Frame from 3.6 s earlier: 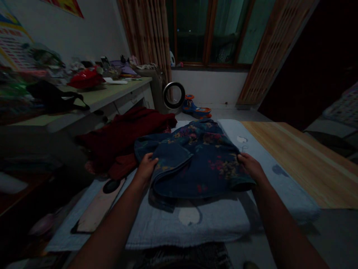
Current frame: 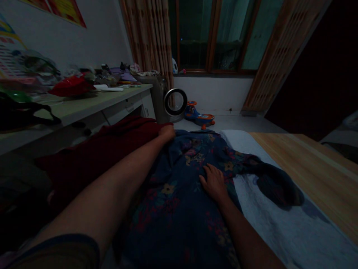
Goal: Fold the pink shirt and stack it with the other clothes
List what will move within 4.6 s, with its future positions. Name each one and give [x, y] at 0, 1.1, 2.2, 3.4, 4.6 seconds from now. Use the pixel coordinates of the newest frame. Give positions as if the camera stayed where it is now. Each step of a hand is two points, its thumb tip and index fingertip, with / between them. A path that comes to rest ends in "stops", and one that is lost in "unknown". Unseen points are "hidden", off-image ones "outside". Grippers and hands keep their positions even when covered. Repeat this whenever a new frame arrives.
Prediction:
blue floral shirt: [187, 194] [182, 192] [184, 189] [183, 188] [182, 193]
left hand: [176, 130]/[174, 129] [157, 159]/[154, 149] [166, 148]/[172, 143] [167, 148]/[165, 147] outside/[150, 230]
right hand: [201, 175]/[203, 167] [202, 176]/[204, 167] [202, 176]/[203, 167] [202, 176]/[203, 168] [222, 257]/[210, 224]

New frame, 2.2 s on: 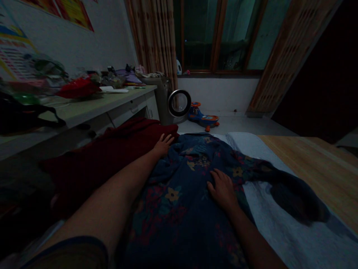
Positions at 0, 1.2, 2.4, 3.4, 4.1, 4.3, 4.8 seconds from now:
blue floral shirt: [189, 194] [189, 194] [189, 201] [188, 212] [192, 210] stops
pink smartphone: hidden hidden outside outside outside outside [28, 266]
left hand: [171, 150]/[177, 145] [171, 151]/[170, 149] outside/[154, 241] outside outside/[68, 251] outside/[61, 261] outside/[33, 264]
right hand: [209, 182]/[210, 172] [209, 182]/[210, 172] outside/[220, 237] outside/[183, 268] outside/[185, 261] outside/[186, 260] outside/[185, 260]

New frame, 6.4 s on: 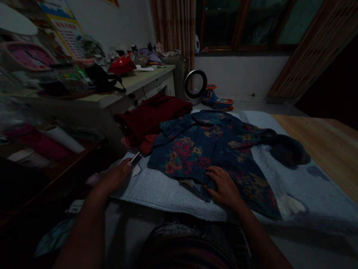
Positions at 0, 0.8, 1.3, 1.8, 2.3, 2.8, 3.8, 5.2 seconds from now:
blue floral shirt: [209, 151] [210, 150] [208, 150] [208, 147] [209, 142] [208, 146] [207, 150] [209, 150]
pink smartphone: [131, 164] [129, 167] [126, 173] stops
left hand: [131, 163]/[134, 161] [137, 169]/[133, 160] [162, 180]/[168, 164] [191, 172]/[194, 170] [194, 158]/[196, 159] [214, 181]/[216, 180] [197, 205]/[211, 200] [206, 202]/[212, 195]
right hand: [207, 186]/[205, 174] [207, 186]/[205, 174] [210, 182]/[206, 173] [221, 176]/[218, 172] [243, 167]/[236, 161] [243, 163]/[246, 163] [275, 193]/[261, 183] [224, 177]/[220, 175]

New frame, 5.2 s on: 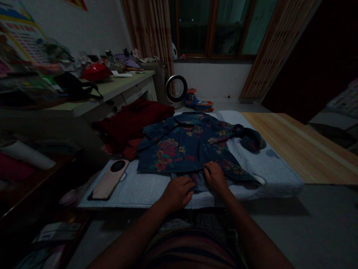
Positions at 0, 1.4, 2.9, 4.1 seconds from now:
left hand: [191, 192]/[196, 186] [194, 193]/[195, 184] [197, 193]/[197, 182] [144, 168]/[143, 154]
right hand: [205, 168]/[202, 167] [204, 165]/[202, 166] [204, 165]/[202, 167] [191, 183]/[186, 176]

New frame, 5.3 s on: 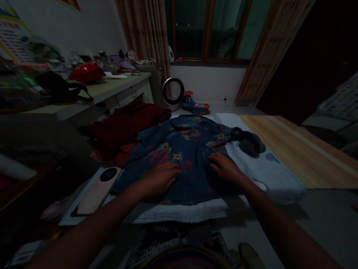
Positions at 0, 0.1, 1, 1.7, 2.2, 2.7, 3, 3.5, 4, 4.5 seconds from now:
left hand: [175, 178]/[183, 175] [186, 173]/[192, 169] [193, 168]/[194, 158] [212, 196]/[213, 193] [206, 181]/[211, 179] [208, 197]/[213, 189] [209, 185]/[209, 186] [204, 196]/[215, 181] [202, 200]/[210, 199] [207, 202]/[214, 197]
right hand: [212, 164]/[206, 160] [223, 155]/[222, 152] [240, 162]/[243, 164] [244, 162]/[244, 157] [230, 196]/[224, 196] [224, 181]/[221, 183] [224, 188]/[222, 183] [226, 187]/[225, 190] [239, 193]/[236, 190] [261, 192]/[247, 187]

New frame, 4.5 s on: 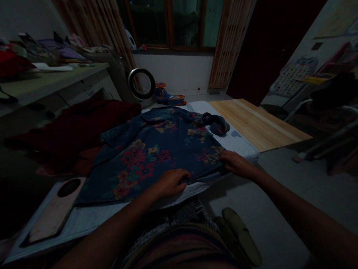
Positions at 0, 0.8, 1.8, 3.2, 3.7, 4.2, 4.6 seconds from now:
blue floral shirt: [161, 150] [162, 148] [166, 149] [165, 145] [165, 146] [165, 145] [165, 142]
left hand: [184, 184]/[191, 179] [184, 160]/[188, 155] [147, 137]/[145, 133] [137, 111]/[137, 109] [145, 113]/[143, 114] [142, 106]/[141, 106] [149, 111]/[146, 105]
right hand: [227, 164]/[217, 163] [222, 151]/[222, 148] [185, 125]/[187, 122] [187, 108]/[188, 107] [181, 109]/[183, 109] [185, 101]/[185, 102] [181, 107]/[183, 103]

